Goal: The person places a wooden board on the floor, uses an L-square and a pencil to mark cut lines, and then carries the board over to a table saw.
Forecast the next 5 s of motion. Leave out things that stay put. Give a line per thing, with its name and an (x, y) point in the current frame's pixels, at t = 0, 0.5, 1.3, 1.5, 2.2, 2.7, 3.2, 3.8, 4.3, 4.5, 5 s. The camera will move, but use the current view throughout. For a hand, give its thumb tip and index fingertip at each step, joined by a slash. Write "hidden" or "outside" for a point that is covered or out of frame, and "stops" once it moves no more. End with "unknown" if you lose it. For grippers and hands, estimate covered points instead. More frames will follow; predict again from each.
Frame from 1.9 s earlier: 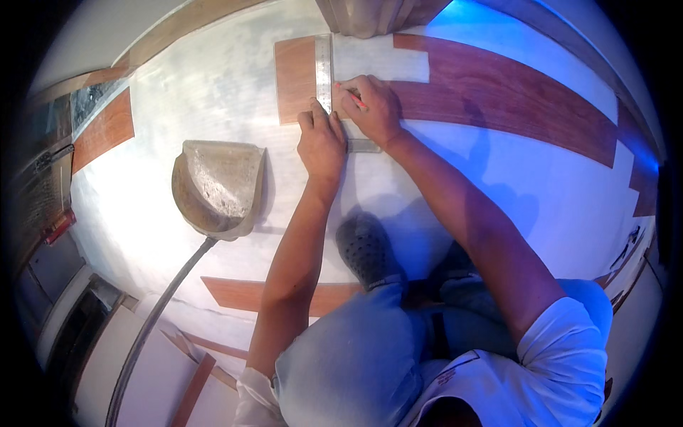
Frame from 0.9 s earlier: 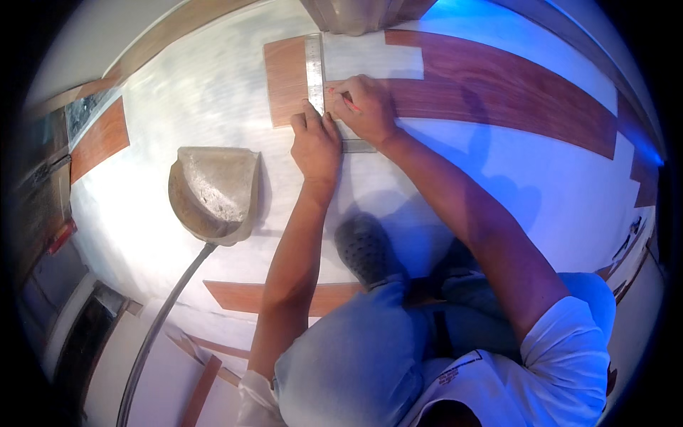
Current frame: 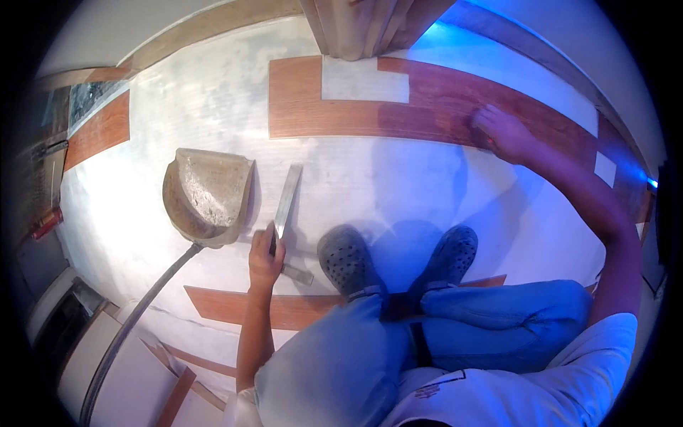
notched reddish wooden board: (440, 109) (453, 112) (457, 142) (507, 193) outside hidden hidden hidden hidden hidden hidden
metal L-square: (283, 219) (282, 248) (282, 248) (282, 248) (282, 248) (282, 248) hidden hidden hidden hidden hidden
red pencil: (480, 113) (526, 181) (538, 187) (573, 215) outside outside hidden hidden hidden hidden hidden
left hand: (281, 241)/(271, 221) (289, 137)/(271, 124) (229, 171)/(229, 175) (90, 380)/(105, 376) unknown
right hand: (482, 135)/(473, 125) (528, 161)/(521, 165) (545, 169)/(541, 176) (580, 197)/(577, 200) outside outside unknown

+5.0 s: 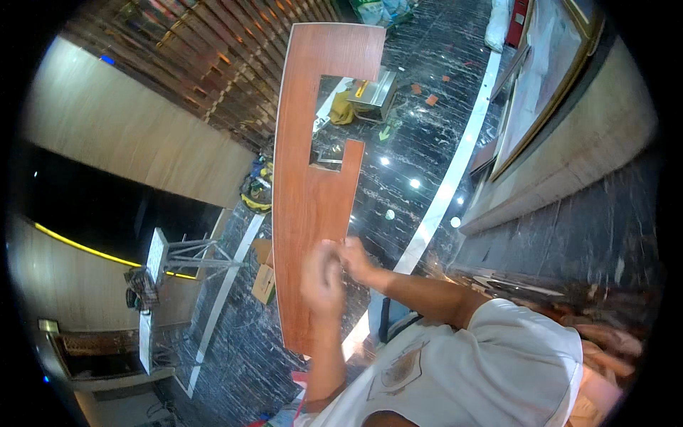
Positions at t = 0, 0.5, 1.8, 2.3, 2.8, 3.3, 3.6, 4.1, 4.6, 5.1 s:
notched reddish wooden board: (312, 203) (302, 128) (314, 106) (314, 114) (321, 105) (330, 102) (334, 97) (337, 98) (347, 89) (347, 93)
metal table saw with yellow insert: (371, 94) (371, 94) (377, 97) (385, 94) (385, 79) stops
small square wood offcut: hidden hidden (363, 83) (363, 83) (372, 81) (351, 112) stops
left hand: (337, 262)/(327, 250) (300, 208)/(308, 198) (302, 126)/(299, 125) (307, 134)/(304, 132) (311, 128)/(307, 127) (317, 119)/(312, 121) (317, 113)/(313, 113) stops
right hand: (328, 240)/(328, 246) (305, 148)/(305, 154) (397, 86)/(397, 93) (399, 71)/(402, 77) (375, 80)/(376, 79) (387, 56)/(383, 59) (381, 53)/(381, 52) (381, 63)/(383, 64) (377, 65)/(375, 62) (378, 67)/(377, 65)

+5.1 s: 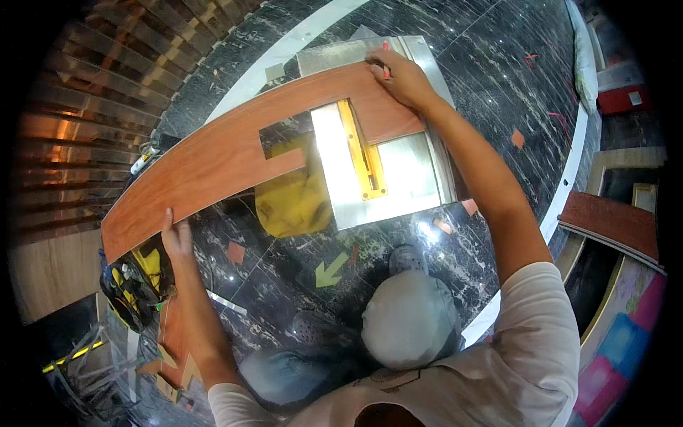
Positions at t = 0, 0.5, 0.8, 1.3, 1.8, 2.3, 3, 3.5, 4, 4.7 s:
notched reddish wooden board: (235, 155) (233, 160) (235, 162) (235, 165) (233, 153) (220, 154) (202, 213) (224, 252) (207, 219) (225, 165)
red pencil: (385, 61) (385, 69) (386, 72) (388, 75) (384, 61) (399, 116) (419, 275) (388, 302) (462, 143) (465, 118)
metal table saw with yellow insert: (379, 139) (379, 139) (379, 139) (379, 139) (379, 139) (390, 135) (381, 266) (381, 266) (381, 266) (363, 156)
left hand: (168, 210)/(164, 200) (167, 214)/(164, 204) (168, 217)/(164, 206) (170, 218)/(165, 207) (163, 210)/(159, 201) (139, 254)/(132, 239) (203, 342)/(187, 315) (221, 376)/(204, 352) (148, 306)/(136, 288) (140, 253)/(130, 237)
right hand: (372, 68)/(371, 57) (373, 76)/(372, 64) (375, 78)/(373, 67) (377, 81)/(375, 70) (379, 65)/(376, 56) (450, 125)/(450, 134) (393, 267)/(382, 240) (347, 297)/(333, 290) (450, 136)/(448, 135) (433, 153)/(427, 163)

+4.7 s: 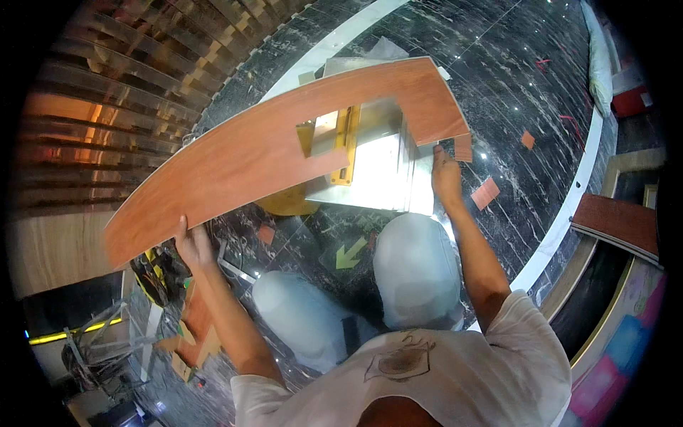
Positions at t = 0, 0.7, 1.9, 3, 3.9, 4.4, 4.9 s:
notched reddish wooden board: (264, 152) (292, 136) (305, 139) (304, 144) (278, 133) (278, 163) (308, 211)
red pencil: (466, 115) (469, 97) (473, 107) (472, 111) (471, 141) (444, 170) hidden
metal table saw with yellow insert: (376, 144) (399, 137) (399, 137) (399, 137) (404, 138) (376, 144) (376, 144)
left hand: (183, 217)/(175, 205) (221, 185)/(213, 174) (232, 185)/(227, 175) (235, 190)/(229, 181) (208, 211)/(203, 199) (239, 271)/(227, 248) (332, 325)/(331, 299)
right hand: (440, 147)/(437, 157) (451, 104)/(457, 95) (458, 116)/(462, 106) (456, 122)/(462, 110) (467, 147)/(462, 157) (438, 191)/(439, 190) (322, 256)/(313, 245)

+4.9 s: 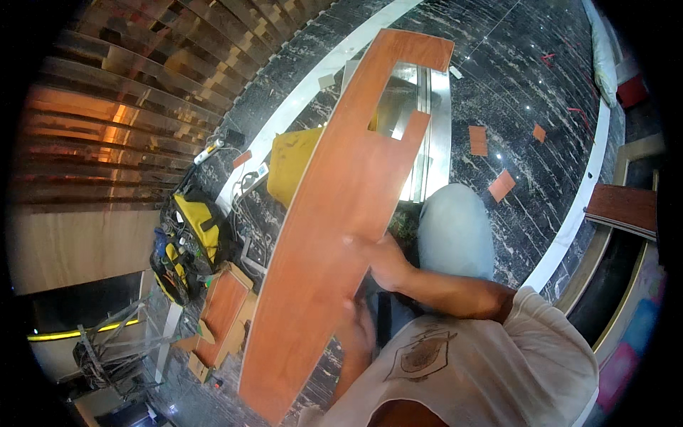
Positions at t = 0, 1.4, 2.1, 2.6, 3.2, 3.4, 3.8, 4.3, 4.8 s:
notched reddish wooden board: (336, 197) (356, 212) stops
left hand: (360, 308)/(358, 284) (304, 310)/(295, 299) (300, 304)/(292, 295) (298, 301)/(292, 291) (303, 300)/(297, 291) stops
right hand: (351, 238)/(341, 230) (372, 249)/(361, 250) (372, 237)/(363, 240) (367, 237)/(360, 238) (370, 236)/(364, 239) stops

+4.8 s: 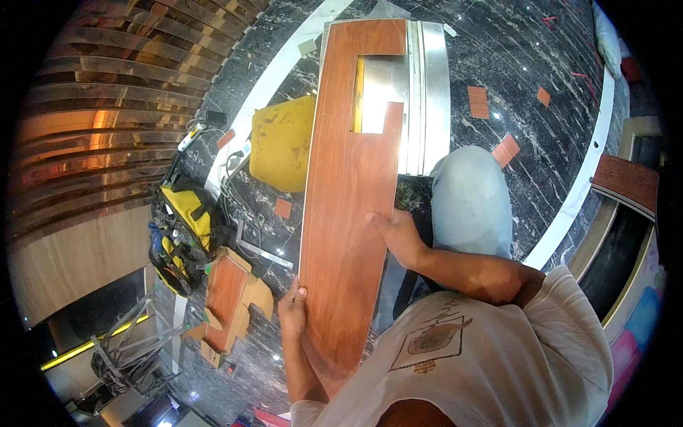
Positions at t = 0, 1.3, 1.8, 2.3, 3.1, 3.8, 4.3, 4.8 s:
notched reddish wooden board: (349, 188) (352, 192) (353, 196) (351, 198) (352, 205) (327, 173) (256, 169) (273, 178)
left hand: (305, 287)/(296, 278) (305, 293)/(299, 283) (310, 300)/(304, 289) (306, 298)/(298, 288) (309, 305)/(301, 295) (290, 307)/(294, 311) (240, 335)/(246, 339) (239, 326)/(245, 335)
right hand: (370, 214)/(364, 215) (374, 213)/(367, 213) (376, 215)/(370, 216) (373, 216)/(367, 220) (374, 226)/(369, 226) (371, 215)/(372, 212) (398, 18)/(417, 29) (409, 5)/(420, 8)

